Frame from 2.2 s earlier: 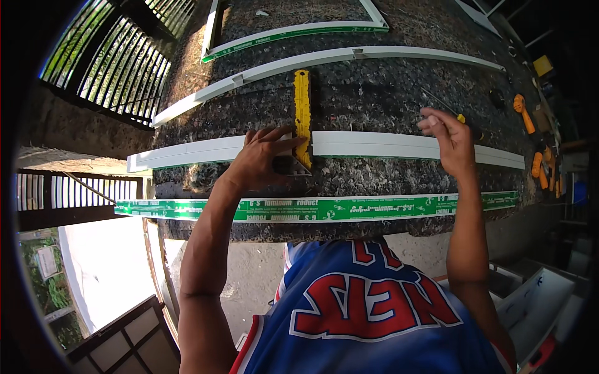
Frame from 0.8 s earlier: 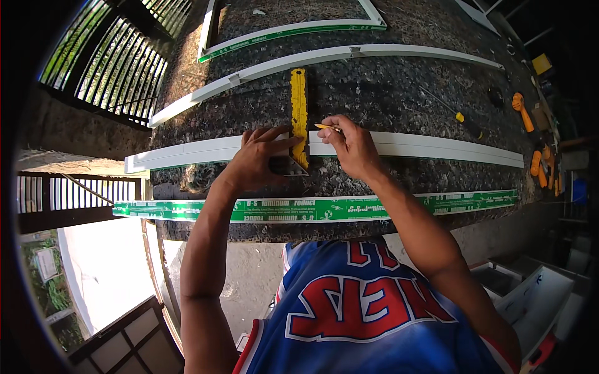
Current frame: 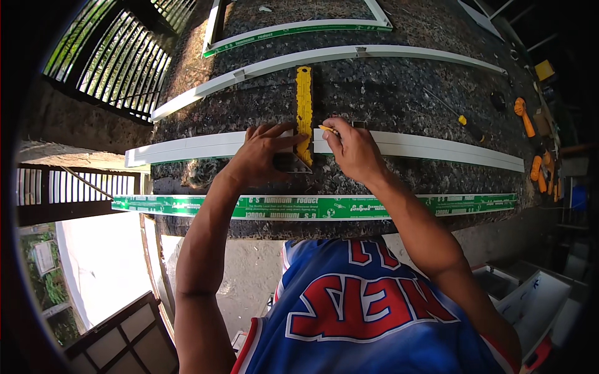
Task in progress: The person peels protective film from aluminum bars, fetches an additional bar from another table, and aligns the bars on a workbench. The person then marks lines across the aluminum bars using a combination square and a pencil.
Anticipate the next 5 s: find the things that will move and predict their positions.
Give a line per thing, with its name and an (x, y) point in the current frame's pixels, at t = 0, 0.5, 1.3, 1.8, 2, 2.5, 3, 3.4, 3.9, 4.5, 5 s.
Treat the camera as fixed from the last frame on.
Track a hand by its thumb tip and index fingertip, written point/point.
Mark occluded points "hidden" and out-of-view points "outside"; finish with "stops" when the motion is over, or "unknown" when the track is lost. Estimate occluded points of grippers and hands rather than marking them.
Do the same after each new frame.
yellow try square: (305, 117) (306, 116) hidden hidden hidden (310, 115) (306, 115) (306, 115) (356, 112) (374, 111) (380, 114)
short yellow pencil: (328, 129) (318, 131) (319, 135) (321, 145) (321, 144) (321, 149) hidden hidden hidden (384, 89) (368, 53)
pair of long white aluminum bars: (326, 141) (326, 141) (326, 141) (326, 141) (326, 141) (326, 141) (329, 137) (346, 138) (331, 133) stops
right hand: (327, 131)/(327, 123) (317, 134)/(323, 133) (323, 140)/(323, 131) (324, 149)/(322, 140) (323, 150)/(322, 141) (323, 153)/(322, 144) (365, 154)/(365, 117) (380, 158)/(377, 129) (426, 128)/(425, 109) (385, 85)/(381, 83) (368, 76)/(352, 57)

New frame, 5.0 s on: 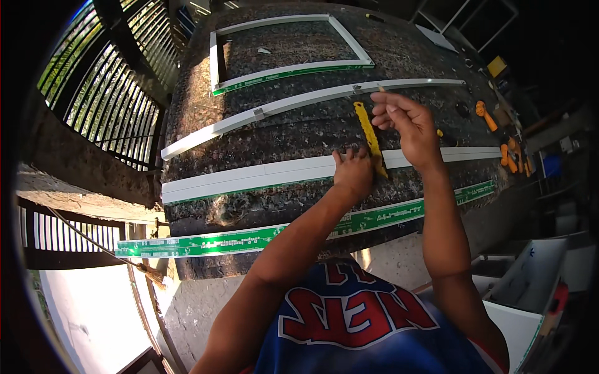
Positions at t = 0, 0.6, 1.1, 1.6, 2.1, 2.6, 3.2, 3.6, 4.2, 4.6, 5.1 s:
yellow try square: (372, 140) (369, 140) (302, 151) (250, 169) (254, 156) stops
white aluminum bar with metal brackets: (310, 97) (310, 97) (310, 97) (310, 97) (310, 97) (310, 97) (304, 89) (302, 82) stops
left hand: (371, 180)/(373, 155) (369, 190)/(371, 158) (296, 210)/(290, 185) (250, 221)/(243, 192) (247, 214)/(258, 169) (243, 216)/(256, 170) (217, 122)/(214, 107) (244, 161)/(239, 133) (248, 217)/(256, 173) stops
right hand: (385, 111)/(371, 97) (389, 171)/(385, 149) stops

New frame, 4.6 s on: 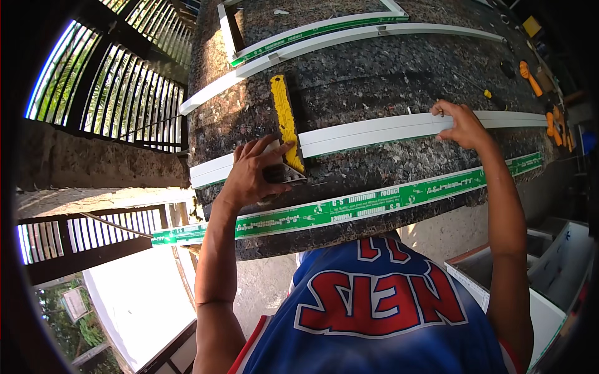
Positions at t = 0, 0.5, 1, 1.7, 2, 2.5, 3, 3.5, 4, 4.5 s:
short yellow pencil: hidden hidden (376, 110) (310, 137) (315, 137) (316, 152) (310, 136) (311, 142) (419, 136) (491, 169)
right hand: (441, 138)/(436, 114) (440, 139)/(437, 113) (381, 121)/(375, 104) (312, 141)/(317, 135) (317, 144)/(321, 138) (321, 161)/(323, 155) (319, 141)/(320, 135) (318, 150)/(322, 144) (417, 147)/(412, 147) (486, 173)/(483, 170)

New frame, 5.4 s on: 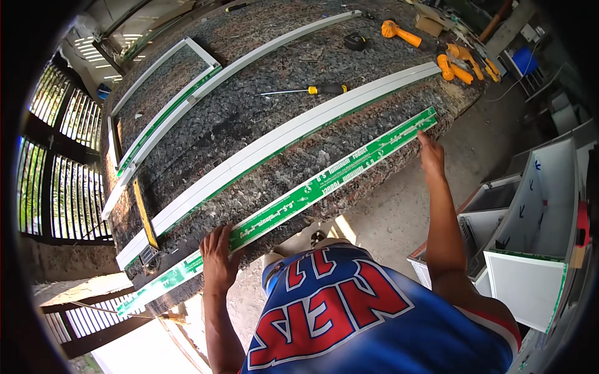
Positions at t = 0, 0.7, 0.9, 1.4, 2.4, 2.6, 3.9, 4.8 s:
yellow try square: (145, 220) (145, 220) (145, 220) (145, 220) (145, 220) (142, 215) (341, 141) (488, 143)
short yellow pencil: hidden (432, 138) (434, 138) (439, 122) hidden hidden hidden hidden
pair of long white aluminum bars: (257, 151) (257, 151) (257, 151) (257, 151) (257, 151) (257, 151) (257, 151) (289, 126)
white aluminum bar with green film: (290, 198) (289, 188) (291, 187) (291, 187) (241, 208) (294, 171) stops
white aluminum bar with green film: (296, 208) (300, 206) (301, 204) (300, 206) (244, 220) (248, 219) (299, 180) (299, 180)
left hand: (241, 253)/(228, 227) (237, 233)/(229, 219) (240, 240)/(231, 226) (246, 253)/(238, 236) (244, 215)/(221, 195) (168, 230)/(149, 230) (272, 187)/(278, 165) (358, 110)/(352, 83)
right hand: (419, 131)/(416, 142) (411, 136)/(414, 139) (411, 135)/(417, 133) (424, 118)/(425, 120) (391, 139)/(377, 111) (389, 142)/(376, 110) (418, 143)/(394, 145) (481, 168)/(474, 163)

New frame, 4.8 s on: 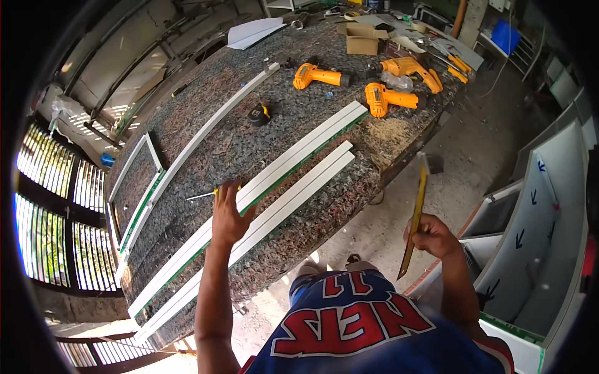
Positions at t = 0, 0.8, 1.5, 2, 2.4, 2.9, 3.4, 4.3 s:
yellow try square: (417, 210) (399, 190) (370, 131) stops
pair of long white aluminum bars: (232, 208) (216, 242) (235, 220) stops
white aluminum bar with green film: (253, 227) (253, 227) (255, 246) (258, 246) (258, 243) (259, 242) (251, 244) (250, 240)
white aluminum bar with green film: (258, 235) (258, 235) (261, 254) (264, 254) (265, 251) (265, 250) (257, 252) (256, 248)
left hand: (253, 206)/(241, 183) (218, 247)/(214, 230) (278, 241)/(265, 215) (276, 244)/(256, 225) (277, 244)/(252, 228) (279, 244)/(250, 230) (262, 256)/(240, 238) (257, 256)/(236, 239)
right hand: (412, 241)/(406, 233) (398, 210)/(398, 208) (381, 136)/(382, 124) (351, 175)/(350, 156) (351, 174)/(349, 157) (353, 172)/(351, 159) (343, 179)/(340, 165) (341, 181)/(336, 167)

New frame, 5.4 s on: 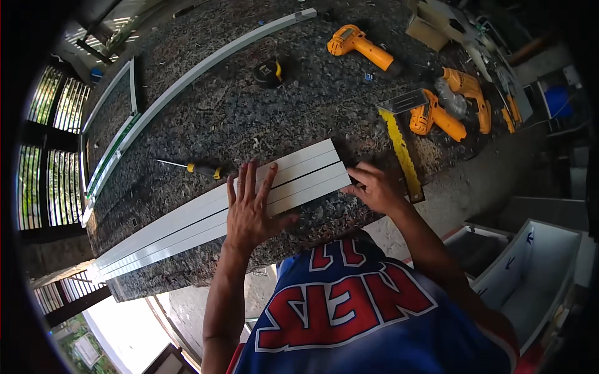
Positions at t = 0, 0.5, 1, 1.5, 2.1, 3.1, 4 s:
yellow try square: (400, 146) (400, 146) (400, 146) (400, 146) (401, 148) (374, 169) (372, 168)
left hand: (292, 218)/(270, 165) (298, 209)/(285, 161) (297, 209)/(283, 161) (299, 209)/(295, 167) (301, 208)/(298, 167) (302, 208)/(290, 161) (308, 213)/(306, 170)
right hand: (345, 189)/(346, 170) (342, 189)/(346, 173) (341, 191)/(345, 175) (341, 191)/(345, 173) (388, 131)/(403, 128) (364, 182)/(371, 156) (358, 191)/(369, 154)

